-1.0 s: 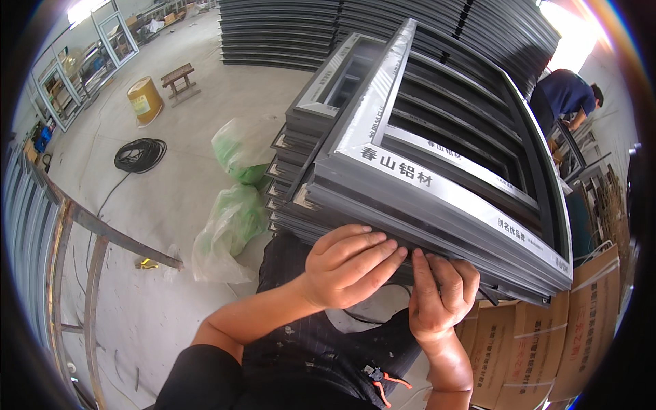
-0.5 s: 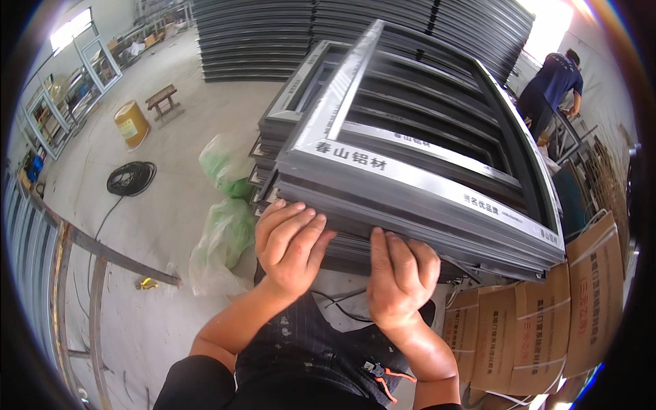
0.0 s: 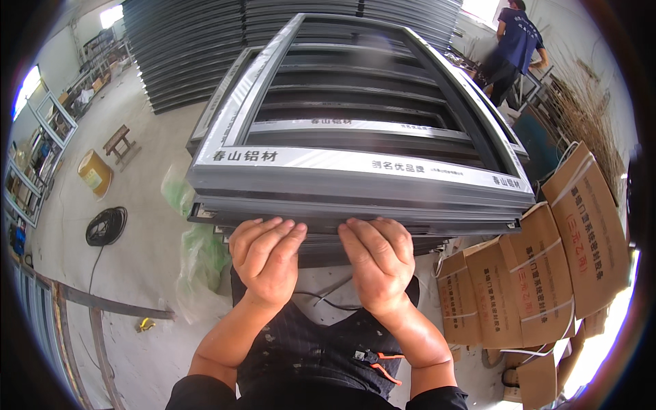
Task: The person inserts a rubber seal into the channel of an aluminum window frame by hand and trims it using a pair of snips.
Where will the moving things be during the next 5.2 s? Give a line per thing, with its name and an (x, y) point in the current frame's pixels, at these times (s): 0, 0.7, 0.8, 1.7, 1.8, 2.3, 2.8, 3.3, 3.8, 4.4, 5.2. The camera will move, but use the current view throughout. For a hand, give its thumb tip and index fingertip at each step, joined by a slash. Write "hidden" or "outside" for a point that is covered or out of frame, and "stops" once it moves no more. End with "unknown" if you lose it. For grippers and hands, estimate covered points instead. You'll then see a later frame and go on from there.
black rubber seal strip: (324, 222) (355, 225) (357, 225) (416, 229) (417, 229) (419, 223) (397, 230) (392, 228) (391, 225) (335, 227) (384, 233)
left hand: (300, 231)/(302, 229) (339, 234)/(341, 229) (338, 234)/(342, 229) (400, 242)/(410, 229) (400, 243)/(407, 230) (400, 249)/(415, 230) (364, 239)/(381, 232) (347, 239)/(358, 231) (364, 234)/(368, 230) (274, 232)/(278, 225) (254, 230)/(238, 217)
right hand: (349, 250)/(346, 227) (375, 247)/(372, 227) (375, 248)/(373, 229) (424, 240)/(432, 228) (425, 240)/(434, 228) (422, 242)/(429, 226) (418, 244)/(426, 230) (438, 240)/(448, 225) (419, 240)/(429, 225) (405, 238)/(406, 227) (452, 243)/(467, 228)

